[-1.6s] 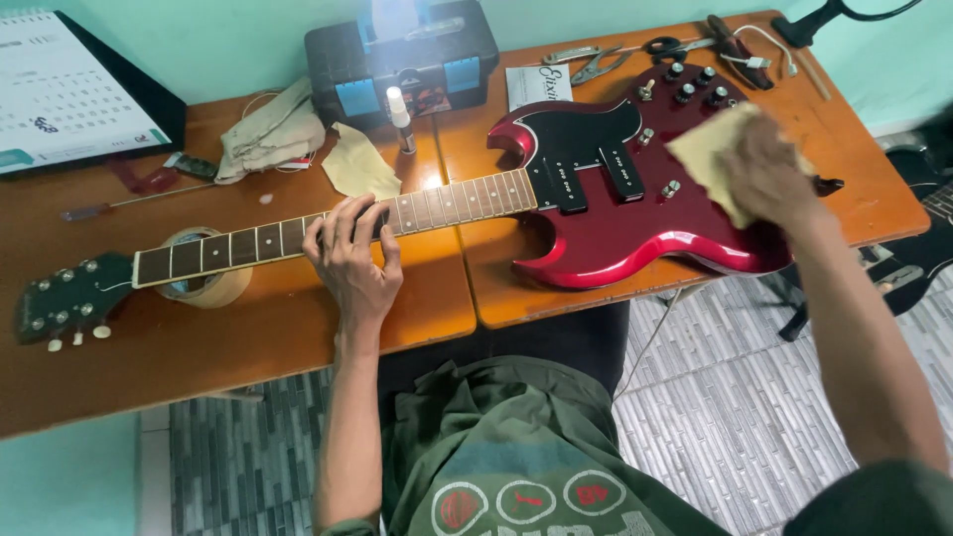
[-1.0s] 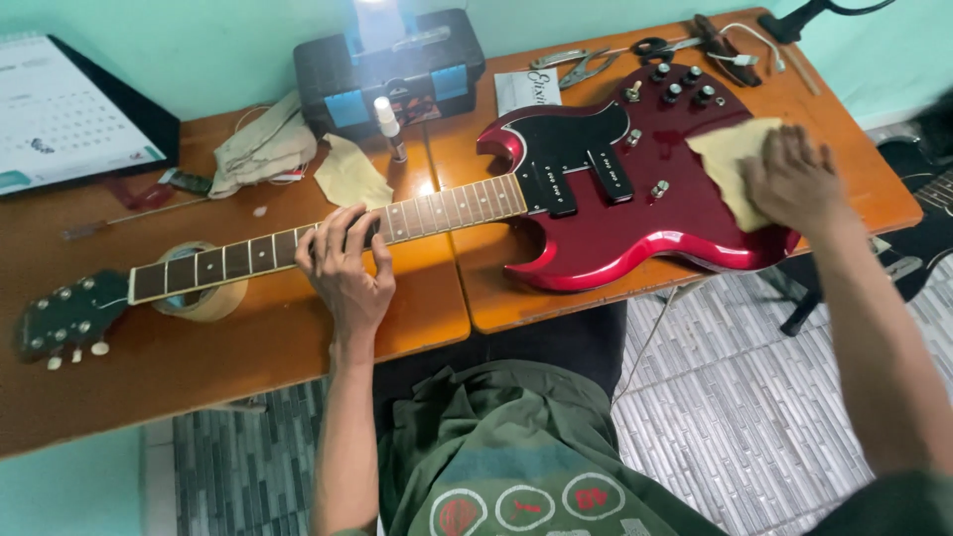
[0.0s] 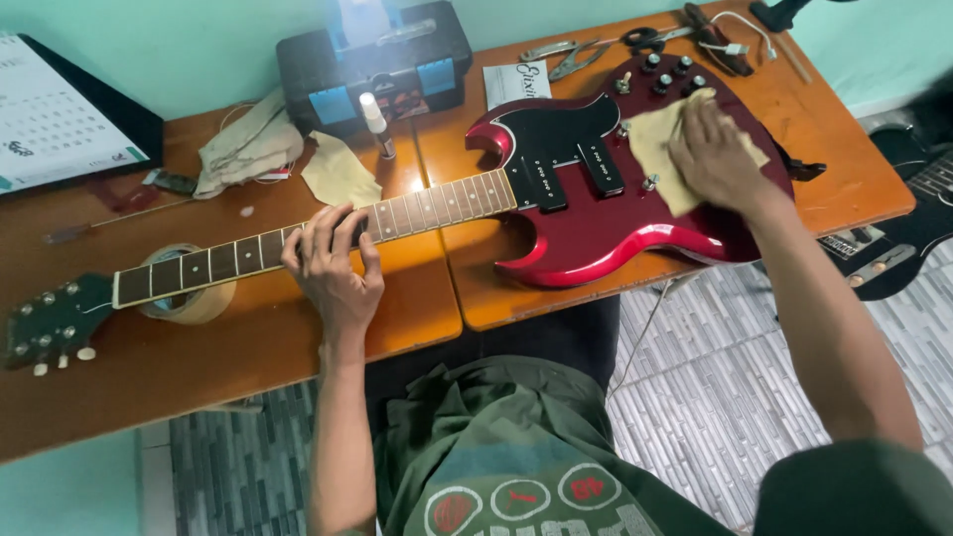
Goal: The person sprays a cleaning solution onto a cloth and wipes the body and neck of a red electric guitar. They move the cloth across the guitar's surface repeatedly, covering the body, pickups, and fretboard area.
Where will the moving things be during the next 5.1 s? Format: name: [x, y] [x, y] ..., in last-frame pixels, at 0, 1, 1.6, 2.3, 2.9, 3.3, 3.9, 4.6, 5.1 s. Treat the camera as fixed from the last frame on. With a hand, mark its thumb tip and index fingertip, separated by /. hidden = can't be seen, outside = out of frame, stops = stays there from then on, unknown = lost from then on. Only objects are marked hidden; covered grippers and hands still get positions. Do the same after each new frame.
yellow polishing cloth: [677, 150] [707, 182] [707, 196] [719, 161] [657, 172] [648, 134] [673, 205] [699, 206] [678, 145]
right hand: [674, 145]/[692, 105] [712, 140]/[706, 103] [700, 162]/[681, 145] [717, 163]/[710, 129] [654, 165]/[650, 132] [617, 83]/[643, 47] [632, 181]/[655, 119] [682, 200]/[675, 149] [653, 103]/[698, 53]

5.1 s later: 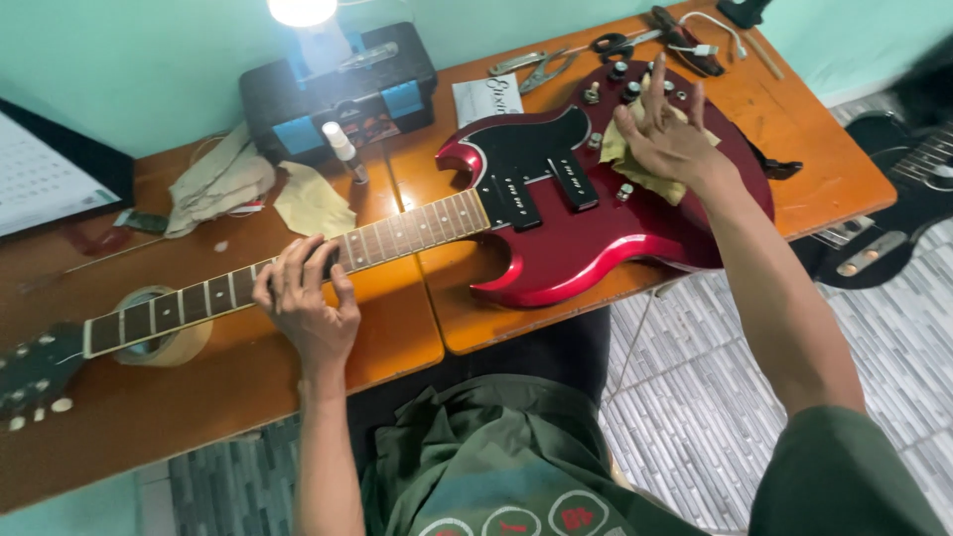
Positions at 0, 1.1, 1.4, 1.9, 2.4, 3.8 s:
yellow polishing cloth: [648, 150] [681, 216] [658, 153] [669, 211] [649, 139] [692, 142]
right hand: [619, 110]/[661, 56] [654, 205]/[678, 138] [620, 150]/[649, 87] [645, 203]/[668, 135] [608, 104]/[636, 45] [695, 119]/[701, 67]

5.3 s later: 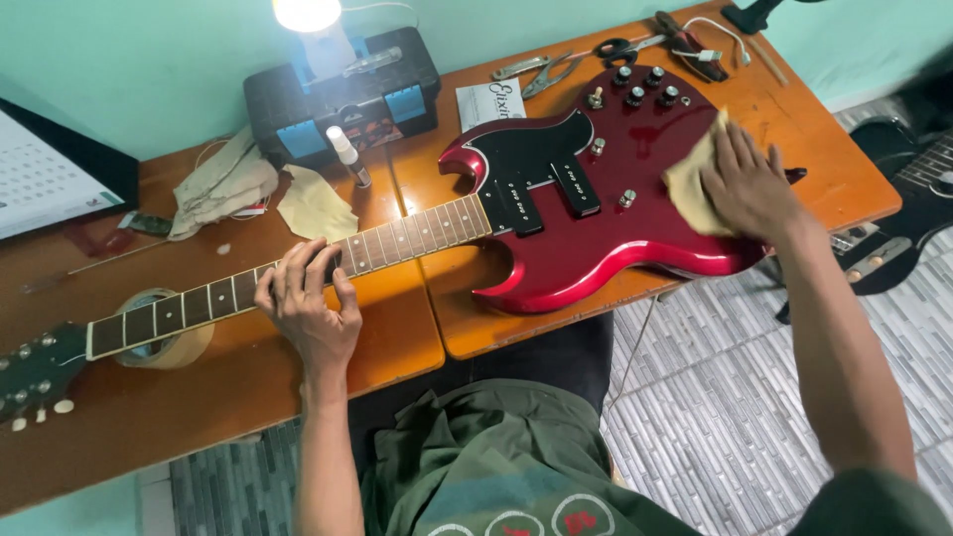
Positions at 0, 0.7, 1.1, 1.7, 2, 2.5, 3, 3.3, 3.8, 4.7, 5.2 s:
yellow polishing cloth: [704, 182] [724, 233] [615, 263] [717, 255] [650, 300] [731, 219] [728, 246] [731, 263] [694, 286] [723, 251] [716, 246]
right hand: [700, 167]/[715, 128] [721, 226]/[731, 178] [590, 268]/[612, 209] [718, 268]/[732, 218] [676, 296]/[657, 266] [734, 232]/[724, 190] [729, 240]/[730, 203] [742, 262]/[752, 258] [720, 295]/[705, 295] [704, 217]/[697, 158] [687, 222]/[691, 152]

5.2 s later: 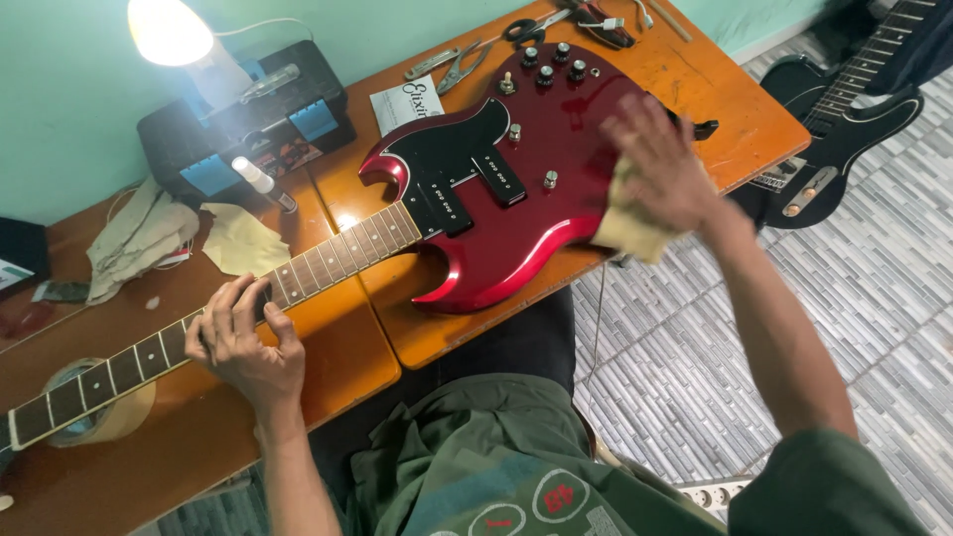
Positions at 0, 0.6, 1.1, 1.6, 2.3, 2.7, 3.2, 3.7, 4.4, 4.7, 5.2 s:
yellow polishing cloth: [637, 213] [643, 215] [614, 229] [673, 176] [636, 130] [622, 218] [575, 241] [574, 242] [651, 171] [510, 259] [508, 266]
right hand: [606, 194]/[598, 125] [610, 211]/[594, 135] [551, 248]/[546, 160] [658, 145]/[657, 85] [610, 69]/[621, 23] [625, 194]/[633, 115] [512, 258]/[510, 182] [497, 249]/[500, 164] [640, 118]/[669, 64] [466, 245]/[469, 162] [453, 276]/[447, 193]

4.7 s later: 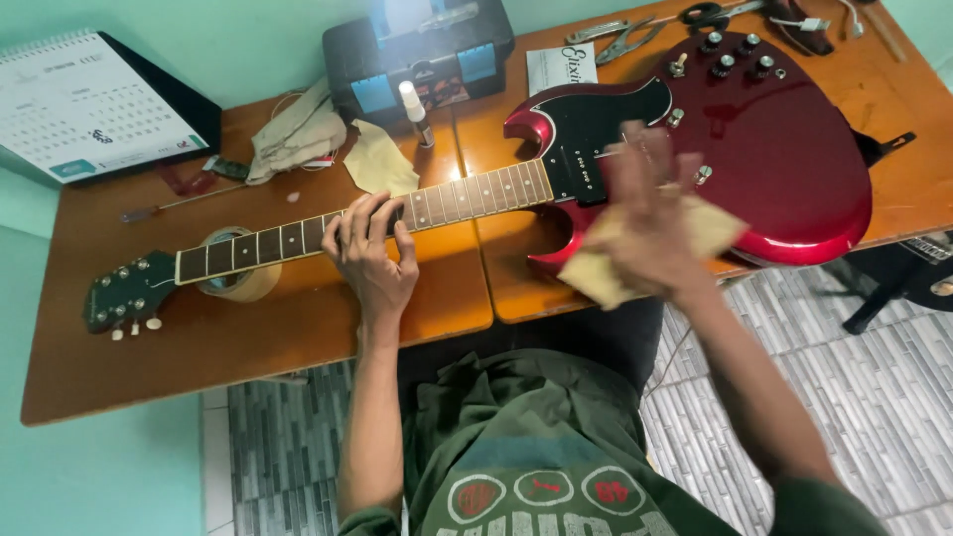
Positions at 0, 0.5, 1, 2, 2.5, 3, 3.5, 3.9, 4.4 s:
yellow polishing cloth: [643, 247] [642, 253] [580, 255] [558, 269] [586, 268] [612, 244] [571, 200] [556, 197] [538, 137]
right hand: [599, 222]/[635, 139] [578, 248]/[605, 164] [480, 273]/[494, 181] [534, 352]/[530, 264] [574, 343]/[560, 266] [595, 315]/[595, 232] [559, 228]/[567, 162] [537, 239]/[543, 168] [520, 157]/[536, 109]

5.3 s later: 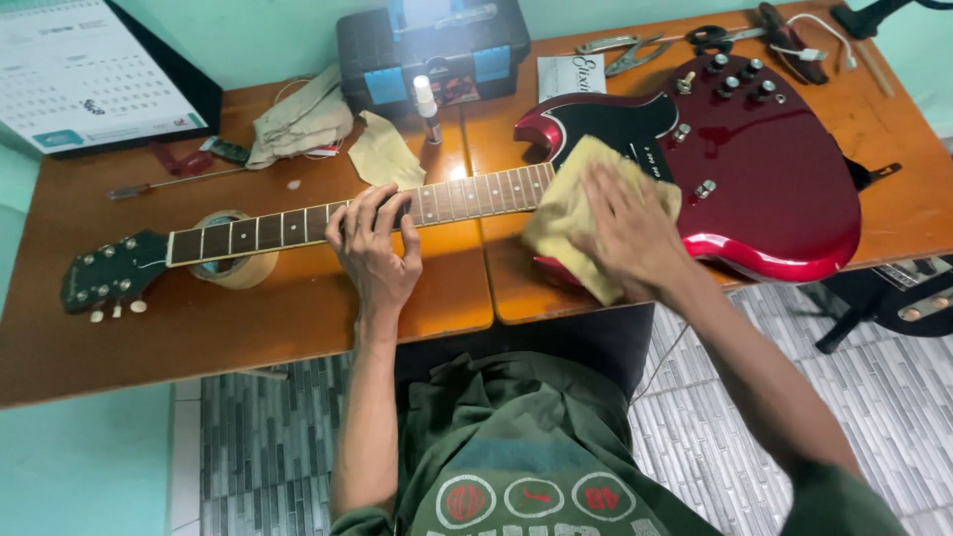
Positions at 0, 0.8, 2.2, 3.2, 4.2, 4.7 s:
yellow polishing cloth: [593, 216] [561, 142] [594, 212] [587, 244] [638, 191] [653, 143]
right hand: [563, 247]/[578, 176] [526, 139]/[547, 96] [560, 228]/[581, 174] [592, 332]/[595, 236] [637, 218]/[623, 191] [612, 149]/[625, 118]

